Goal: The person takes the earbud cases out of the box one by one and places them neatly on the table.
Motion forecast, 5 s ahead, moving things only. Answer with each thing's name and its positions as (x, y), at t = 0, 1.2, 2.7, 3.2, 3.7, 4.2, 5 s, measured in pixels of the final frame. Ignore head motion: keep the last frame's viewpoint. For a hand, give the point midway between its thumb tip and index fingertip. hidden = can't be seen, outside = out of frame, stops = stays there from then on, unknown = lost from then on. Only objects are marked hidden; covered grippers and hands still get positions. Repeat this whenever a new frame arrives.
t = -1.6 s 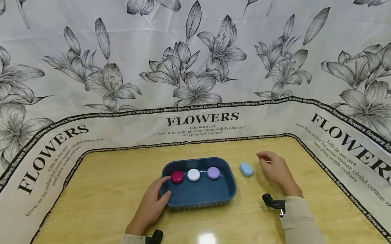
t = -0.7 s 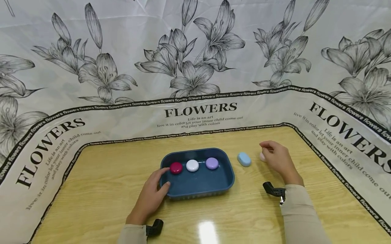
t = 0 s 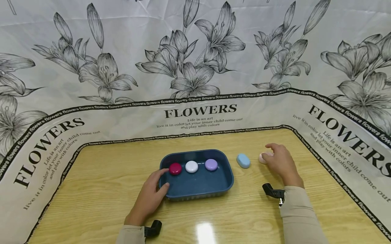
right hand: (270, 150) (265, 154) (267, 152) (265, 150) (254, 146) (238, 146) (221, 147)

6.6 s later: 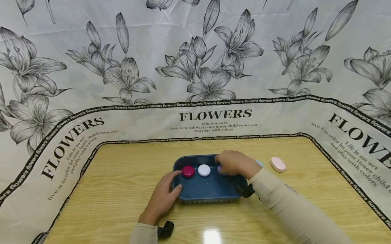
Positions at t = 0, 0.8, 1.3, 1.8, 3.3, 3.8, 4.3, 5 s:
purple earbud case: (222, 169) (221, 173) (221, 176) (221, 171) (226, 164) (237, 165) (248, 164) (259, 162)
right hand: (224, 166) (226, 172) (228, 173) (227, 174) (227, 162) (238, 164) (249, 163) (256, 160)

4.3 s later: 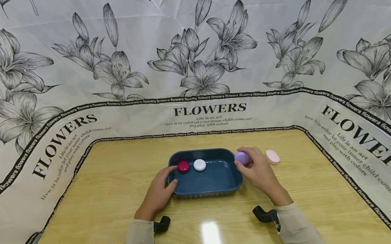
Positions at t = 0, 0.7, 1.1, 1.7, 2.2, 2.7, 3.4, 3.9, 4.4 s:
purple earbud case: (242, 158) (253, 156) (264, 156) (270, 157) (282, 157) (287, 159) (287, 166) (286, 171) (282, 172)
right hand: (243, 157) (251, 154) (263, 151) (270, 154) (283, 153) (286, 155) (286, 162) (285, 168) (283, 170)

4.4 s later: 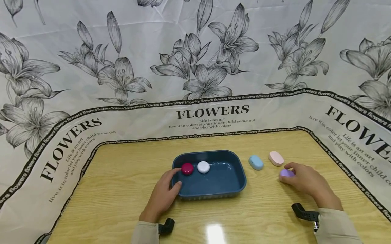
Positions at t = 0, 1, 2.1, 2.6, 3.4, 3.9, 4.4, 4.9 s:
right hand: (287, 171) (287, 172) (293, 166) (291, 162) (266, 155) (255, 154) (245, 151) (237, 150)

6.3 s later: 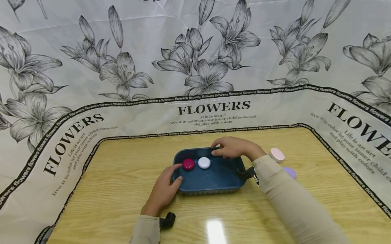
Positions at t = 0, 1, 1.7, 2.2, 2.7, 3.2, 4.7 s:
right hand: (218, 151) (208, 158) (209, 165) (208, 164) (207, 165) stops

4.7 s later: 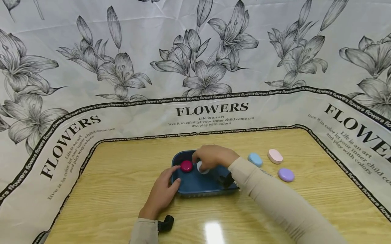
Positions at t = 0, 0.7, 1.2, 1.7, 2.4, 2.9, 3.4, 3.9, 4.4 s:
white round earbud case: (202, 167) (204, 163) (204, 159) (205, 158) (212, 158) (217, 158) (222, 159) (234, 162) (247, 162)
right hand: (203, 166) (206, 164) (205, 157) (207, 156) (215, 155) (220, 155) (225, 154) (236, 160) (248, 161)

